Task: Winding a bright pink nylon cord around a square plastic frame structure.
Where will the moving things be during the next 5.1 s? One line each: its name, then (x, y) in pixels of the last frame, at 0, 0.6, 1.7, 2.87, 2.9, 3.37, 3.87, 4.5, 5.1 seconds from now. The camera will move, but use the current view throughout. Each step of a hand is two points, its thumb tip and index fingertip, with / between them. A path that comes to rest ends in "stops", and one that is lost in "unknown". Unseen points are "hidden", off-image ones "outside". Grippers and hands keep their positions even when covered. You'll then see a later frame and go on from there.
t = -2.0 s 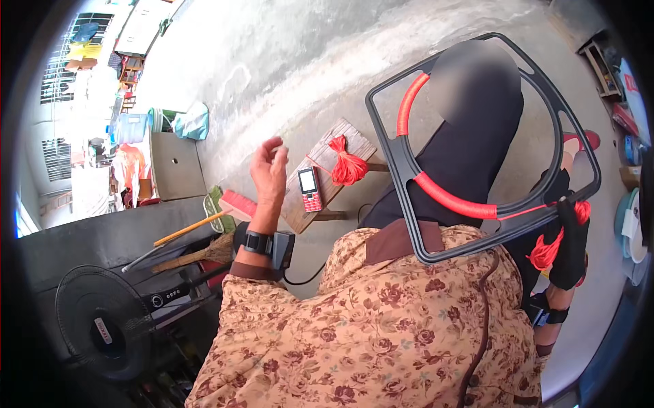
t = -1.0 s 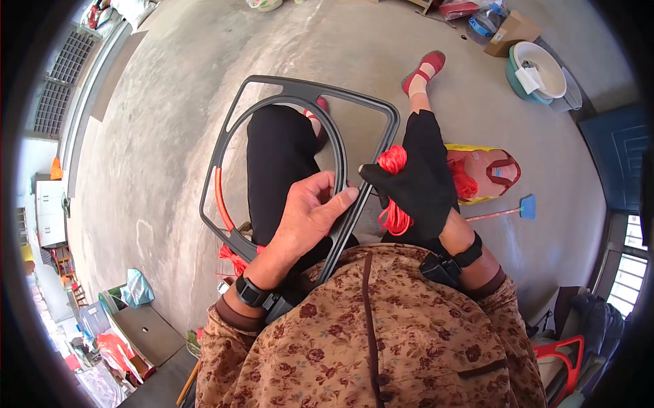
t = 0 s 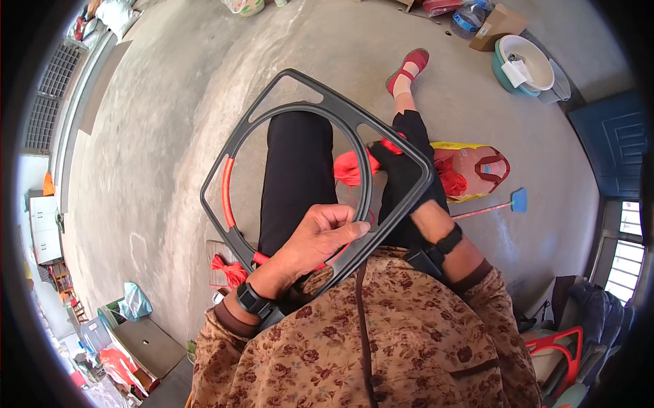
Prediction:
black square plastic frame with inner ring: (307, 187) (305, 184) (282, 186) (301, 180) (301, 179) (281, 184) (283, 181) (307, 174) (293, 176)
bright pink nylon cord bundle: (360, 163) (385, 188) (454, 220) (385, 193) (384, 192) (463, 220) (476, 190) (356, 185) (439, 181)
left hand: (366, 224)/(353, 240) (369, 224)/(348, 236) (333, 196)/(330, 204) (356, 209)/(340, 224) (356, 209)/(338, 224) (332, 189)/(330, 194) (332, 185)/(331, 191) (357, 195)/(362, 197) (350, 191)/(352, 203)
right hand: (378, 152)/(373, 145) (370, 176)/(349, 173) (470, 185)/(457, 188) (378, 164)/(350, 156) (376, 163)/(350, 155) (482, 183)/(461, 180) (486, 177)/(478, 171) (370, 138)/(337, 142) (464, 152)/(447, 145)

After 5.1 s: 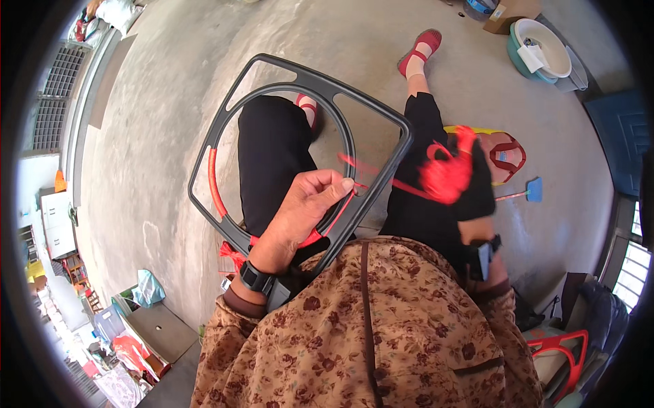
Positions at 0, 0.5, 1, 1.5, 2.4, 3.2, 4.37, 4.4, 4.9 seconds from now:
bright pink nylon cord bundle: (450, 170) (507, 214) (338, 135) (388, 163) (497, 207) (385, 173) (496, 203) (497, 202) (392, 126)
left hand: (350, 182)/(353, 194) (339, 172)/(339, 178) (361, 189)/(362, 193) (359, 188)/(365, 191) (338, 170)/(338, 177) (356, 185)/(365, 184) (345, 167)/(346, 178) (342, 165)/(344, 177) (356, 177)/(361, 182)
right hand: (477, 140)/(458, 132) (518, 191)/(503, 187) (368, 117)/(356, 118) (407, 138)/(384, 133) (507, 181)/(492, 179) (377, 174)/(366, 148) (507, 185)/(497, 181) (508, 183)/(497, 179) (414, 120)/(410, 110)

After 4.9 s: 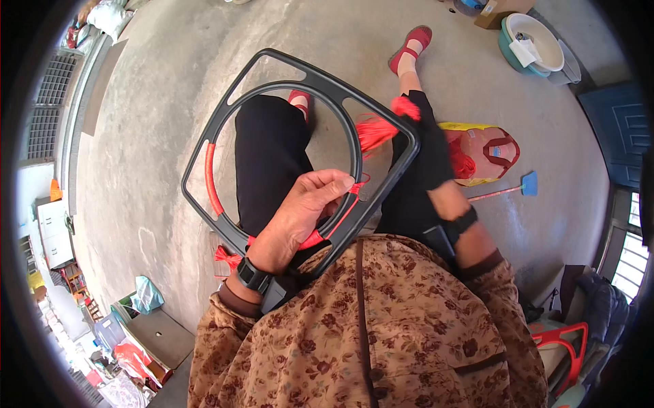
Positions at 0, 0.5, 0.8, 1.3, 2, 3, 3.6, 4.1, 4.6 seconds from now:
bright pink nylon cord bundle: (383, 125) (379, 168) (379, 153) (496, 218) (317, 144) (475, 210) (327, 131) (380, 164) (454, 186)
left hand: (348, 178)/(354, 183) (351, 182)/(358, 189) (350, 177)/(356, 189) (341, 165)/(347, 173) (352, 179)/(361, 179) (339, 165)/(342, 174) (349, 174)/(354, 181) (349, 174)/(358, 181) (342, 166)/(347, 176)
right hand: (405, 118)/(401, 108) (378, 135)/(352, 135) (405, 117)/(385, 121) (507, 190)/(492, 186) (364, 120)/(348, 112) (494, 182)/(481, 179) (363, 155)/(360, 136) (377, 150)/(361, 138) (477, 157)/(462, 150)

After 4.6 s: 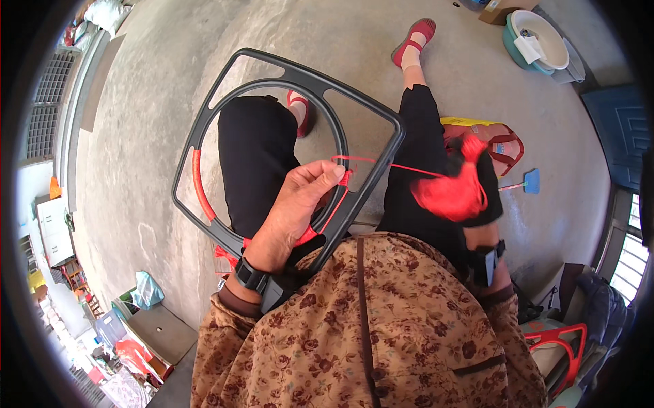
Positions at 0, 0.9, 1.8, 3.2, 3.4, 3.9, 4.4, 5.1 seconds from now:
bright pink nylon cord bundle: (457, 186) (325, 156) (494, 202) (379, 161) (376, 156) (501, 208) (367, 112) (388, 152)
right hand: (481, 157)/(466, 149) (346, 147)/(331, 131) (505, 176)/(491, 171) (366, 128)/(342, 125) (383, 131)/(372, 124) (514, 177)/(498, 170) (382, 115)/(378, 103) (391, 130)/(376, 123)

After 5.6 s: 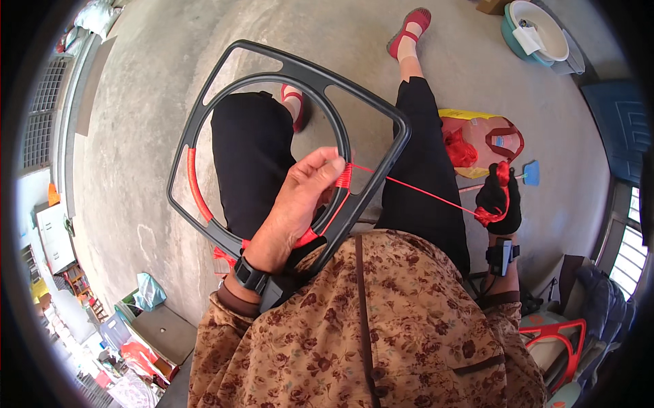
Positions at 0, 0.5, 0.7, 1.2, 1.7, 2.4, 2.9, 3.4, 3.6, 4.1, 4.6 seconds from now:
black square plastic frame with inner ring: (278, 158) (279, 163) (280, 163) (279, 164) (267, 213) (274, 184) (272, 184) (274, 185) (277, 183) (284, 181) (275, 181)
bright pink nylon cord bundle: (497, 199) (487, 204) (486, 208) (480, 208) (480, 180) (308, 175) (388, 155) (495, 204) (456, 174) (367, 188) (418, 152)
left hand: (340, 157)/(348, 166) (347, 176)/(352, 187) (347, 182)/(353, 193) (352, 178)/(354, 192) (319, 214)/(329, 226) (342, 202)/(354, 208) (334, 196)/(347, 207) (330, 186)/(338, 194) (336, 190)/(341, 197) (347, 199)/(358, 200) (334, 187)/(344, 199)
right hand: (509, 169)/(501, 177) (496, 180)/(485, 186) (496, 186)/(482, 189) (492, 187)/(477, 188) (491, 152)/(478, 158) (340, 148)/(321, 142) (424, 140)/(401, 138) (506, 177)/(490, 173) (459, 152)/(457, 141) (352, 168)/(335, 161) (444, 140)/(430, 121)

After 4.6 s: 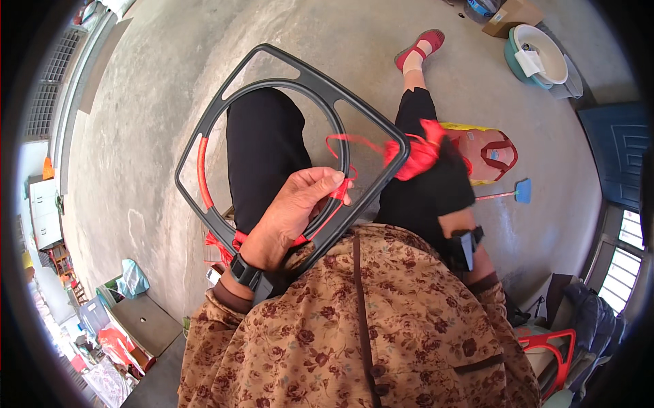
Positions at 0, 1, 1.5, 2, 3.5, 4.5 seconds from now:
bright pink nylon cord bundle: (418, 152) (366, 179) (430, 168) (449, 191) (445, 207) (360, 181)
left hand: (339, 172)/(347, 186) (351, 181)/(358, 183) (345, 175)/(351, 186) (345, 171)/(348, 178) (343, 168)/(347, 174) (350, 184)/(354, 179)
right hand: (443, 141)/(431, 124) (365, 136)/(336, 128) (450, 152)/(437, 141) (454, 168)/(452, 155) (465, 181)/(450, 171) (370, 142)/(338, 140)

